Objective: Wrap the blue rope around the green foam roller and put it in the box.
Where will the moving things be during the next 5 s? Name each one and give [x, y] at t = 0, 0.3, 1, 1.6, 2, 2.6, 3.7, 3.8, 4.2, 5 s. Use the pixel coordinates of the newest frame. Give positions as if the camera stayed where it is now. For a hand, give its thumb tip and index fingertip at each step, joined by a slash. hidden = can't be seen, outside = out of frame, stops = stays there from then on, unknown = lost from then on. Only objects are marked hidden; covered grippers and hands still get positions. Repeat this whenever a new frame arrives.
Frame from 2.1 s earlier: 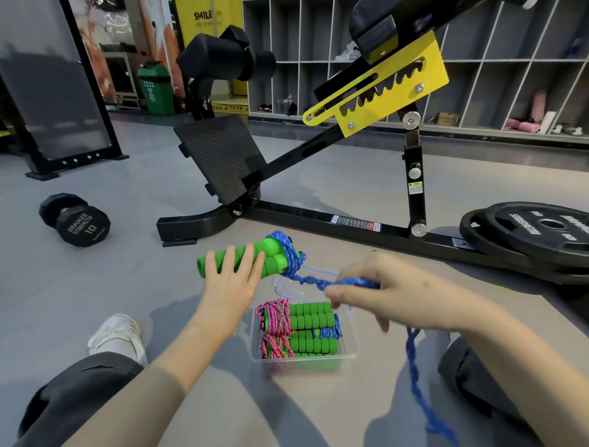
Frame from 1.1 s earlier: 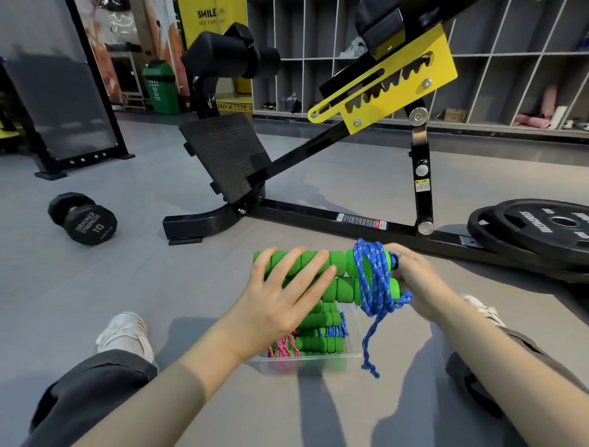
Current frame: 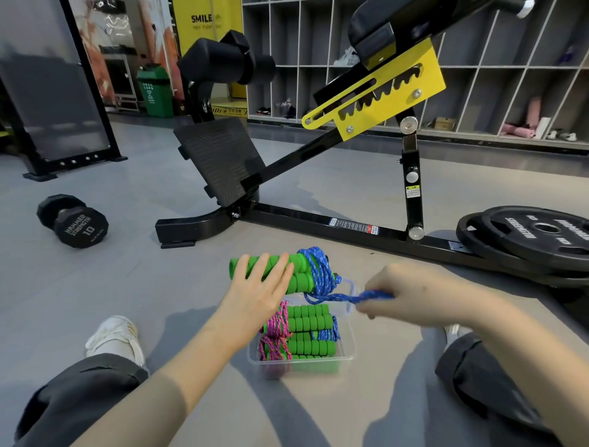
blue jump rope with green foam handles: [285, 274] [323, 291] [334, 278] [317, 271] [314, 274] [323, 280] [327, 283] [328, 283] [326, 283] [304, 323]
left hand: [262, 287]/[283, 262] [290, 287]/[313, 274] [294, 281]/[318, 258] [282, 276]/[304, 255] [278, 285]/[305, 258] [297, 289]/[314, 266] [301, 293]/[320, 273] [302, 292]/[321, 273] [299, 289]/[317, 272] [292, 343]/[300, 316]
right hand: [350, 298]/[375, 310] [343, 241]/[355, 250] [349, 298]/[360, 300] [318, 310]/[322, 307] [327, 318]/[321, 303] [356, 278]/[354, 274] [357, 281]/[360, 276] [357, 280]/[361, 276] [351, 286]/[353, 277] [323, 335]/[315, 307]

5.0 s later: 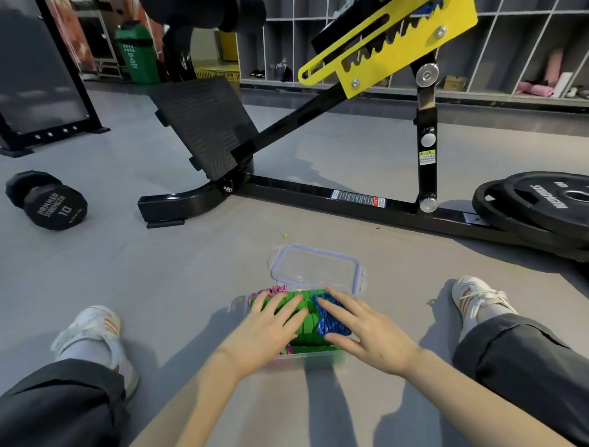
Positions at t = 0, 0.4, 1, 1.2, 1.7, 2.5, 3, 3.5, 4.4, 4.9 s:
blue jump rope with green foam handles: [306, 316] [314, 329] [311, 338] [314, 338] [320, 420] [315, 429] [313, 426] [316, 424] [314, 404] [312, 406]
clear plastic box: [300, 334] [301, 326] [298, 328] [299, 327] [300, 400] [306, 412] [308, 381] stops
left hand: [292, 337]/[300, 307] [300, 348]/[310, 317] [309, 368]/[311, 330] [307, 365]/[311, 333] outside/[315, 425] [303, 392]/[286, 362] [302, 377]/[280, 367] [305, 373]/[280, 356] [301, 369]/[276, 335] [300, 371]/[288, 358]
right hand: [328, 333]/[318, 297] [333, 330]/[323, 307] [325, 366]/[324, 326] [328, 357]/[326, 333] [338, 439]/[328, 406] [312, 380]/[311, 362] [315, 385]/[322, 358] [314, 385]/[330, 348] [322, 367]/[328, 334] [316, 369]/[318, 352]

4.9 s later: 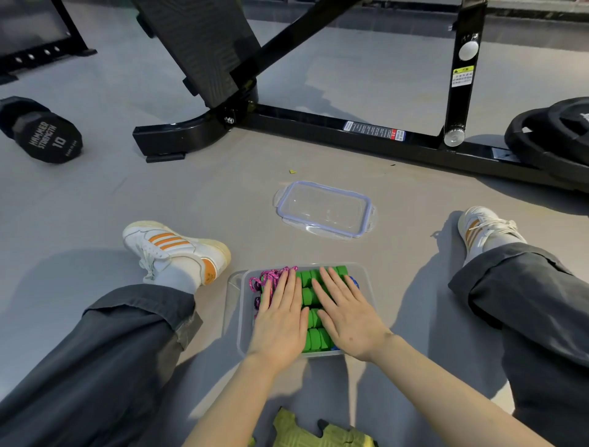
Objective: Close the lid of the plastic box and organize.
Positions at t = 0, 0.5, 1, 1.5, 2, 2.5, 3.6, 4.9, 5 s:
blue jump rope with green foam handles: [315, 332] [318, 322] [318, 308] stops
clear plastic lid with blue rim: [324, 209] [324, 209] [324, 209] [322, 211] [319, 216] [325, 206] [312, 293] [306, 297] [307, 297]
left hand: [303, 302]/[292, 291] [311, 302]/[298, 289] [305, 213]/[302, 194] [315, 227]/[303, 223] [276, 210]/[261, 213] [276, 201]/[264, 201] [249, 309]/[228, 312] [273, 333]/[276, 307] [278, 336]/[276, 306]
right hand: [320, 300]/[322, 285] [322, 296]/[316, 266] [345, 219]/[346, 209] [343, 231]/[343, 223] [369, 221]/[374, 223] [377, 213]/[387, 209] [377, 299]/[395, 285] [354, 328]/[357, 303] [349, 332]/[355, 301]

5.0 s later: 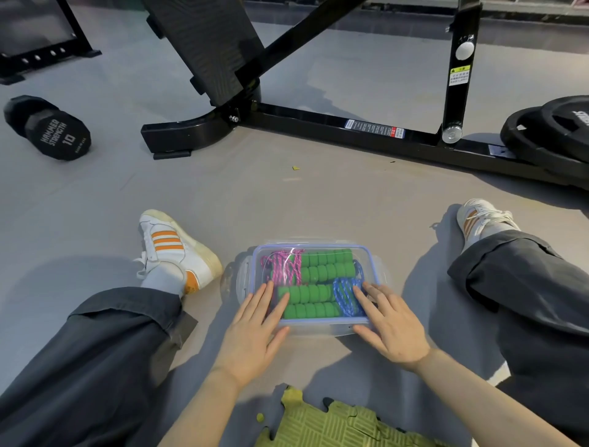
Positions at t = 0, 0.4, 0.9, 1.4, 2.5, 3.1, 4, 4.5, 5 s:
clear plastic box: [312, 291] [312, 291] [320, 271] [319, 269] [317, 267] [324, 275] [330, 281] [311, 275] [311, 276]
clear plastic lid with blue rim: [312, 283] [313, 282] [323, 264] [322, 261] [318, 261] [327, 267] [332, 272] [314, 268] [313, 269]
left hand: [286, 318]/[283, 291] [291, 316]/[285, 291] [299, 291]/[291, 271] [315, 275]/[296, 246] [317, 315]/[311, 282] [332, 309]/[318, 271] [312, 309]/[309, 277] [321, 305]/[311, 277] [328, 321]/[310, 284]
right hand: [353, 314]/[358, 287] [350, 312]/[358, 283] [348, 292]/[350, 283] [354, 302]/[352, 287] [334, 313]/[340, 282] [362, 289]/[360, 269] [360, 300]/[361, 272] [343, 306]/[332, 277] [340, 317]/[335, 279]

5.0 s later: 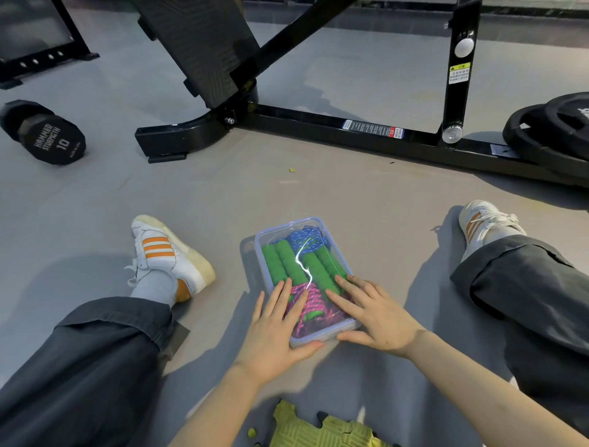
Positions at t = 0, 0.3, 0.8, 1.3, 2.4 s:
clear plastic box: [307, 282] [308, 281] [312, 275] [319, 280] [325, 268]
clear plastic lid with blue rim: [306, 277] [308, 276] [312, 270] [319, 274] [325, 261]
left hand: [321, 332]/[304, 292] [323, 331]/[300, 297] [316, 328]/[303, 288] [287, 317]/[283, 300] [317, 295]/[293, 272]
right hand: [335, 327]/[330, 287] [339, 327]/[334, 283] [333, 323]/[338, 284] [326, 306]/[321, 287] [344, 293]/[355, 275]

